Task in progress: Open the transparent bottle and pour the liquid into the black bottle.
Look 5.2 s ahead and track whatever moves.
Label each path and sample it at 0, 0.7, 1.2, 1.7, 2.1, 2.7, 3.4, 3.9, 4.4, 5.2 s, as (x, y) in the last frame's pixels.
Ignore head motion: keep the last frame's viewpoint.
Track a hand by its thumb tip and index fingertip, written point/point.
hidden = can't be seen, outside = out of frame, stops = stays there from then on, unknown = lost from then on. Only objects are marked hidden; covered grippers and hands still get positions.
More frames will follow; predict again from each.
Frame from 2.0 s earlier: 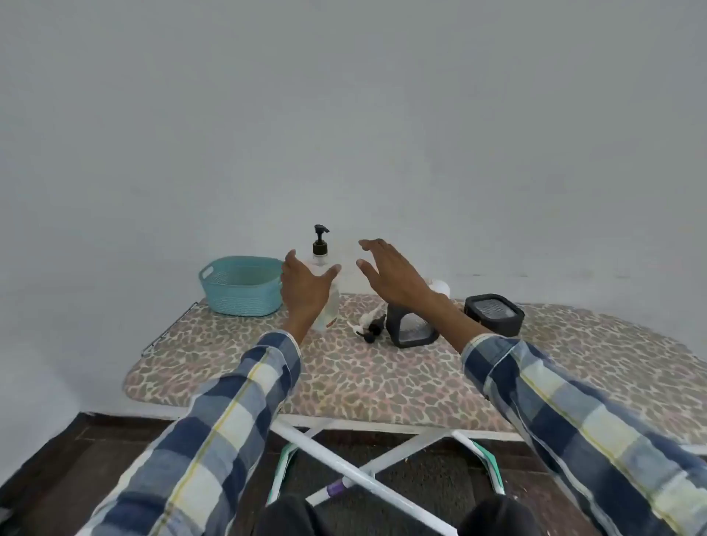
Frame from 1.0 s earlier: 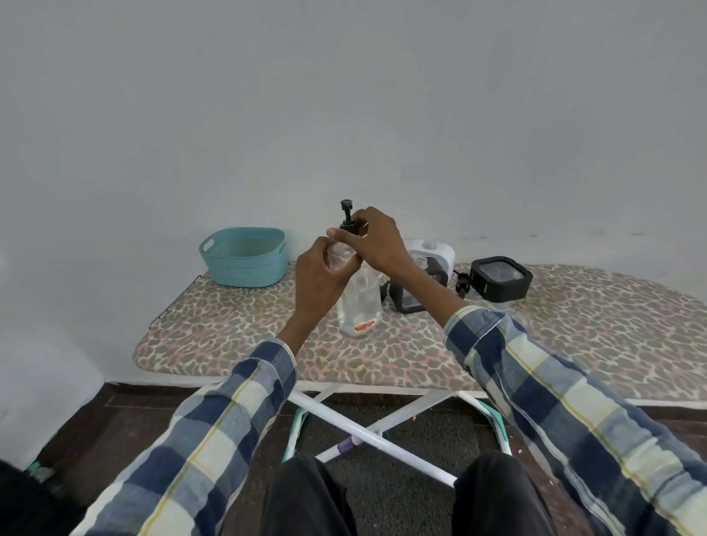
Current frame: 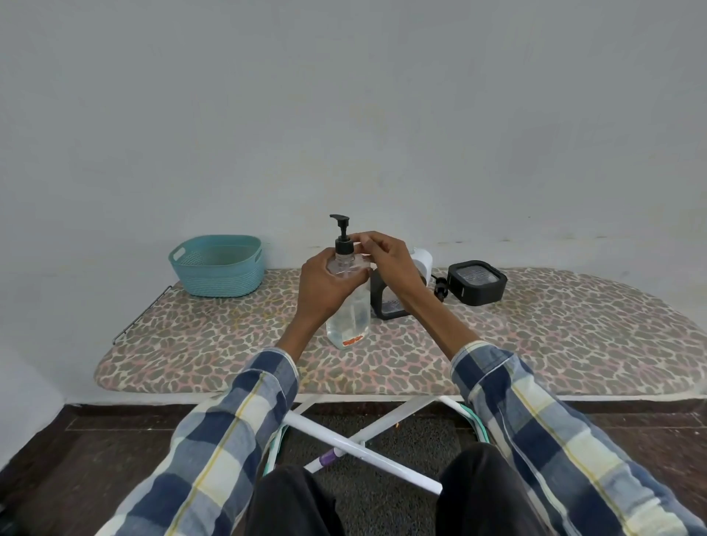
transparent plastic bottle: (350, 306) (347, 304) (346, 302) (349, 305) (350, 307) (349, 303) (351, 300) (375, 296) (455, 306) (458, 289)
black pump with long white tube: (344, 240) (338, 237) (337, 234) (343, 237) (343, 236) (342, 195) (437, 137) (530, 256) (541, 309) (542, 315)
left hand: (368, 267)/(355, 250) (365, 261)/(349, 248) (362, 259)/(346, 248) (367, 263)/(349, 251) (365, 264)/(350, 246) (369, 261)/(346, 252) (374, 267)/(351, 256) (396, 258)/(372, 252) (486, 271)/(459, 260) (479, 256)/(455, 259)
right hand: (364, 239)/(350, 242) (348, 236)/(346, 239) (355, 237)/(345, 236) (362, 244)/(349, 234) (333, 245)/(344, 237) (336, 205)/(338, 202) (428, 140)/(420, 146) (513, 263)/(523, 247) (522, 323)/(537, 300) (431, 303)/(472, 269)

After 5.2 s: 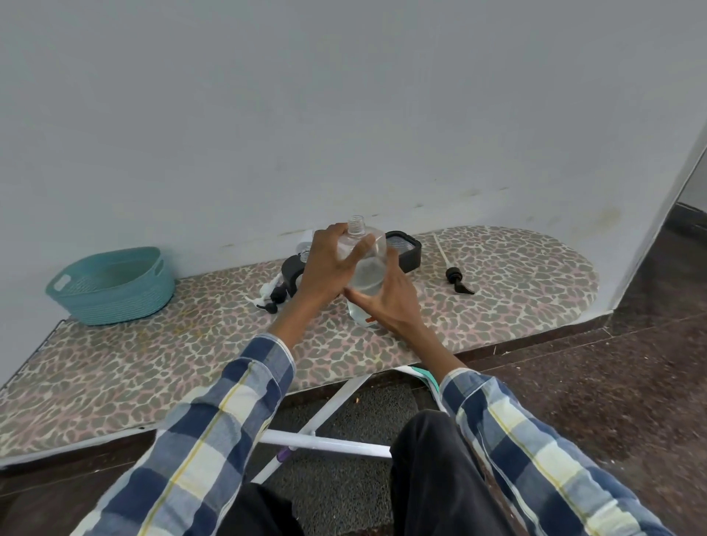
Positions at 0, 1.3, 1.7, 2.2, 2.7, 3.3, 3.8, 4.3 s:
transparent plastic bottle: (365, 269) (357, 267) (349, 258) (347, 264) (347, 265) (345, 264) stops
black square bottle with clear window: (294, 274) (293, 294) (288, 296) stops
left hand: (373, 233)/(358, 238) (276, 284)/(271, 271) (270, 284)/(264, 271) (273, 285)/(268, 266) stops
right hand: (339, 288)/(377, 245) (337, 298)/(369, 256) (344, 299)/(357, 245) (359, 296)/(348, 240) (363, 298)/(349, 243) (365, 295)/(346, 239) (368, 288)/(346, 234) (368, 285)/(344, 231)

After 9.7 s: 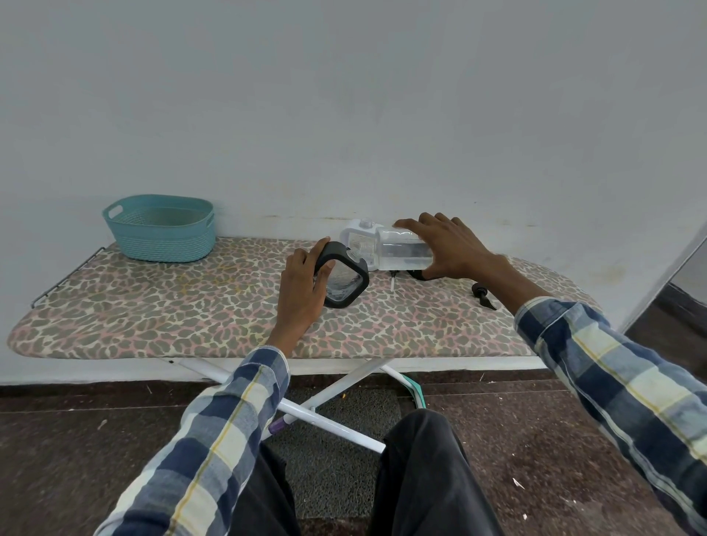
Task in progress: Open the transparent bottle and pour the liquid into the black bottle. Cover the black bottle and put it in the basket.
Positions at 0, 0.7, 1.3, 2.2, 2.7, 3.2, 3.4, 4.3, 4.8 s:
transparent plastic bottle: (399, 250) (399, 249) (398, 248) (397, 258) (428, 255) (438, 260) stops
left hand: (327, 260)/(321, 239) (326, 260)/(321, 239) (327, 259)/(320, 239) (325, 258)/(319, 238) (324, 259)/(317, 246) (321, 258)/(317, 262) (321, 259)/(317, 264) (320, 258)/(322, 267) (318, 272)/(306, 263)
right hand: (416, 274)/(401, 223) (417, 273)/(401, 222) (417, 272)/(400, 221) (409, 291)/(402, 235) (404, 276)/(441, 236) (411, 267)/(459, 246) (430, 246)/(470, 239) (362, 259)/(368, 245) (371, 258)/(374, 243)

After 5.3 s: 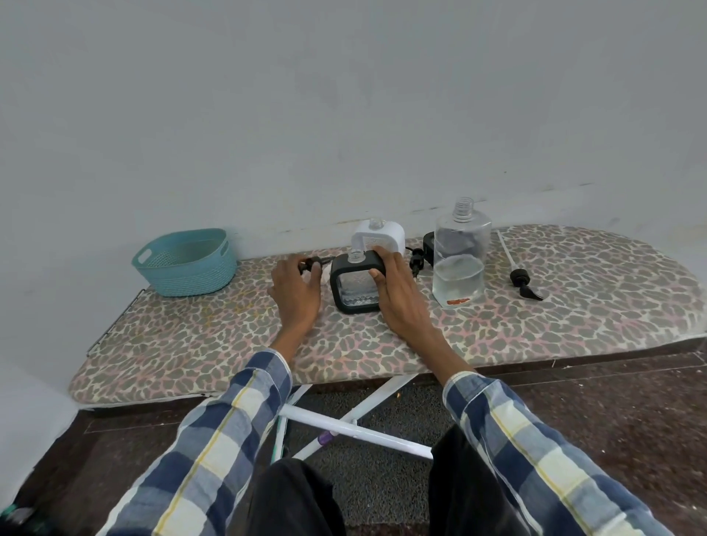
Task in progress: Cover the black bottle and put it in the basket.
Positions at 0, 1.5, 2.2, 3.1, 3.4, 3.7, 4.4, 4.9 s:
black pump with short tube: (310, 263) (306, 220) (355, 246) stops
left hand: (316, 262)/(307, 265) (315, 220)/(315, 223) (357, 256)/(363, 252) (340, 270)/(351, 272) (341, 271)/(351, 274) (342, 270)/(354, 270) stops
right hand: (375, 269)/(375, 249) (373, 269)/(373, 251) (374, 271)/(374, 257) (341, 261)/(356, 252) (351, 264)/(354, 250) (352, 262)/(349, 248) (349, 262)/(354, 253) (355, 262)/(353, 251)

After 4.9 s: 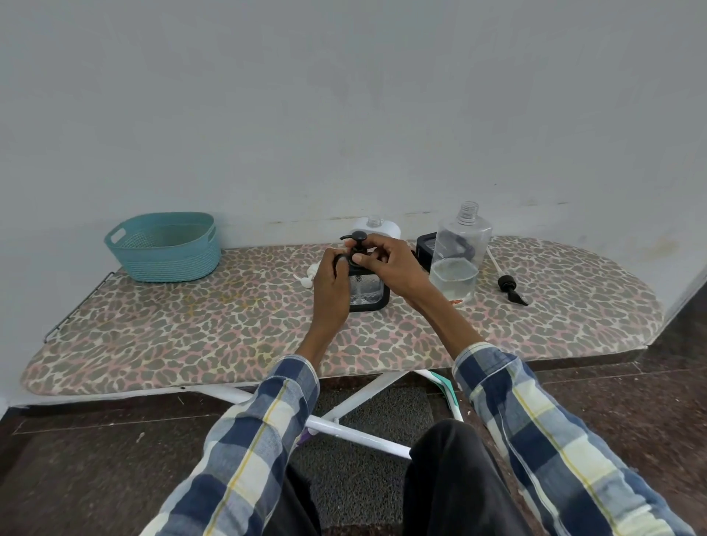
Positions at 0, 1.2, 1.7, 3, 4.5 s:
black square bottle with clear window: (365, 286) (365, 288) (365, 289) (358, 289) (226, 269)
black pump with short tube: (359, 244) (359, 246) (358, 246) (358, 246) (221, 215)
left hand: (342, 259)/(352, 260) (338, 255)/(351, 260) (336, 254)/(348, 263) (336, 255)/(348, 268) (173, 200)/(215, 224)
right hand: (357, 256)/(355, 246) (356, 260)/(354, 247) (350, 258)/(356, 243) (353, 259)/(369, 237) (223, 278)/(213, 231)

